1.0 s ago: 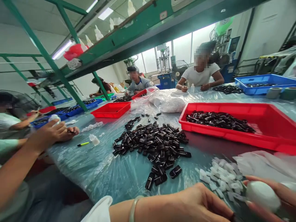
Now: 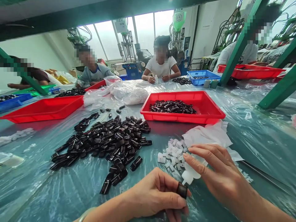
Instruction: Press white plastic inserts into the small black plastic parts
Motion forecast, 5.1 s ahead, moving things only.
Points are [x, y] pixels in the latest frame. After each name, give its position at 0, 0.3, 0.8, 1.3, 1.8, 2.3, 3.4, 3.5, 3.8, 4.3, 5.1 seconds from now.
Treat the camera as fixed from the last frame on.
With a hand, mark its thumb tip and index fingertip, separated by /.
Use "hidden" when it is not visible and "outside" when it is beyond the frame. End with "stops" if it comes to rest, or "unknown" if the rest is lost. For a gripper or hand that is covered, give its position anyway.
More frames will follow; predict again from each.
translucent white squeeze bottle: [194, 168] [192, 173] [193, 174] [195, 175] [193, 174] [196, 175] stops
small black plastic part: [182, 191] [184, 194] [184, 194] [184, 194] [185, 196] [184, 195] [185, 198] stops
left hand: [187, 203]/[193, 202] [188, 207]/[194, 207] [188, 207]/[193, 209] [188, 206]/[192, 211] [192, 206]/[191, 218] [189, 207]/[191, 210] [188, 209]/[193, 213] [189, 209]/[193, 214] [190, 211]/[191, 220] [188, 208]/[192, 213] [188, 209]/[192, 215]
right hand: [201, 164]/[185, 159] [202, 170]/[186, 164] [205, 175]/[186, 168] [207, 175]/[187, 170] [207, 178]/[186, 170] [209, 176]/[188, 171] [206, 174]/[188, 173] [206, 173]/[188, 173] [207, 175]/[186, 171] [206, 175]/[188, 172] [207, 176]/[188, 174]

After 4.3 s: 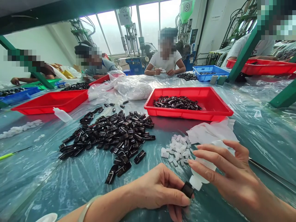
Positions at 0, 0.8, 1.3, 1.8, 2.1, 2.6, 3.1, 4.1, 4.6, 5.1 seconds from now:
translucent white squeeze bottle: [203, 171] [202, 172] [201, 170] [200, 168] [215, 141] [231, 125] [234, 125] stops
small black plastic part: [187, 190] [188, 190] [189, 190] [188, 189] [186, 184] [182, 176] [181, 173] [186, 179] [184, 176] [185, 179]
left hand: [191, 200]/[195, 206] [192, 201]/[195, 207] [192, 201]/[194, 208] [192, 200]/[196, 203] [192, 197]/[195, 197] [191, 186]/[191, 187] [186, 173]/[189, 180] [193, 185]/[195, 196] [193, 182]/[192, 195] [195, 187]/[191, 199]
right hand: [212, 170]/[193, 167] [213, 171]/[192, 168] [213, 170]/[192, 166] [210, 160]/[192, 163] [207, 144]/[206, 132] [222, 126]/[229, 122] [195, 158]/[193, 163] [191, 170]/[187, 174] [188, 176]/[181, 174] [188, 180]/[183, 178]

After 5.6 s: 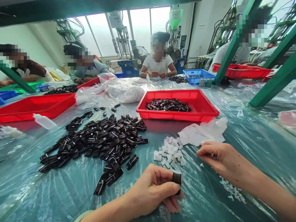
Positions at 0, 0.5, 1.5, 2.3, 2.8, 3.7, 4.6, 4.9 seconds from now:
translucent white squeeze bottle: [220, 125] [220, 125] [220, 125] [220, 125] [220, 125] [220, 125] [217, 126] [213, 129]
small black plastic part: [177, 180] [178, 184] [180, 186] [169, 158] hidden hidden hidden hidden
small black plastic part: hidden hidden hidden hidden hidden [163, 157] [167, 168] [171, 175]
left hand: [185, 185]/[184, 195] [186, 191]/[186, 201] [186, 193]/[182, 204] [179, 161]/[175, 170] [164, 107]/[162, 108] [165, 152]/[168, 160] [173, 172]/[173, 172] [179, 182]/[179, 182]
right hand: [199, 154]/[200, 163] [196, 163]/[199, 171] [187, 179]/[185, 190] [186, 169]/[178, 162] [186, 172]/[182, 176] [185, 172]/[180, 176] [208, 128]/[215, 125] [209, 131]/[207, 122]

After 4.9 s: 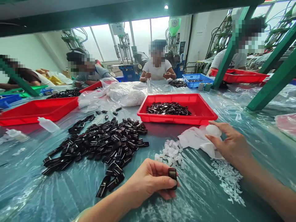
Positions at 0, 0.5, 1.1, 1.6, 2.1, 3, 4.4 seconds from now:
translucent white squeeze bottle: [213, 133] [194, 163] [191, 166] [193, 169] stops
small black plastic part: [173, 177] [181, 186] [182, 188] [182, 188] [182, 191] stops
left hand: [180, 183]/[180, 183] [187, 197]/[190, 199] [189, 200]/[191, 204] [187, 199]/[189, 203] [187, 201]/[189, 206] stops
right hand: [209, 134]/[207, 125] [205, 157]/[184, 154] [200, 161]/[182, 160] [201, 163]/[184, 163] [199, 167]/[184, 165] [198, 164]/[183, 164] [199, 164]/[185, 164]

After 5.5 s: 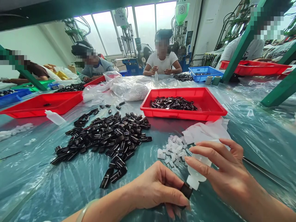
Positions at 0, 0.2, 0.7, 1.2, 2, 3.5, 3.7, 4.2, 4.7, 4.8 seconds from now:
translucent white squeeze bottle: [199, 170] [199, 169] [222, 126] [225, 124] stops
small black plastic part: [186, 191] [186, 191] [184, 186] [181, 181] [182, 180] [182, 186] [182, 186] [182, 181] stops
small white plastic insert: hidden hidden hidden hidden [188, 163] [184, 180] [182, 179] hidden hidden hidden
left hand: [190, 201]/[194, 205] [190, 202]/[193, 205] [190, 199]/[191, 201] [188, 194]/[189, 193] [191, 193]/[190, 192] [188, 198]/[188, 199] [188, 198]/[187, 199] [188, 192]/[188, 195] stops
right hand: [201, 163]/[188, 163] [202, 164]/[188, 163] [213, 131]/[216, 127] unknown

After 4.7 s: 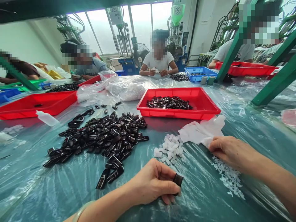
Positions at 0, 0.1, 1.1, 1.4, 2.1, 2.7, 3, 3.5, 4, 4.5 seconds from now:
small black plastic part: [178, 180] [178, 180] [179, 181] [178, 178] [177, 178] [175, 169] [170, 136] hidden hidden hidden
left hand: [184, 190]/[183, 193] [183, 190]/[183, 193] [184, 191]/[186, 192] [183, 187]/[185, 189] [182, 187]/[184, 189] [180, 176]/[181, 178] [179, 136]/[176, 139] [162, 112]/[160, 112] [129, 155]/[129, 157] [149, 145]/[150, 152]
right hand: [215, 150]/[217, 157] [213, 150]/[216, 156] [181, 174]/[180, 180] [184, 175]/[175, 178] [181, 176]/[174, 180] [183, 162]/[175, 153] [182, 159]/[172, 153] [180, 167]/[172, 162] [182, 167]/[175, 160] [181, 163]/[174, 160]

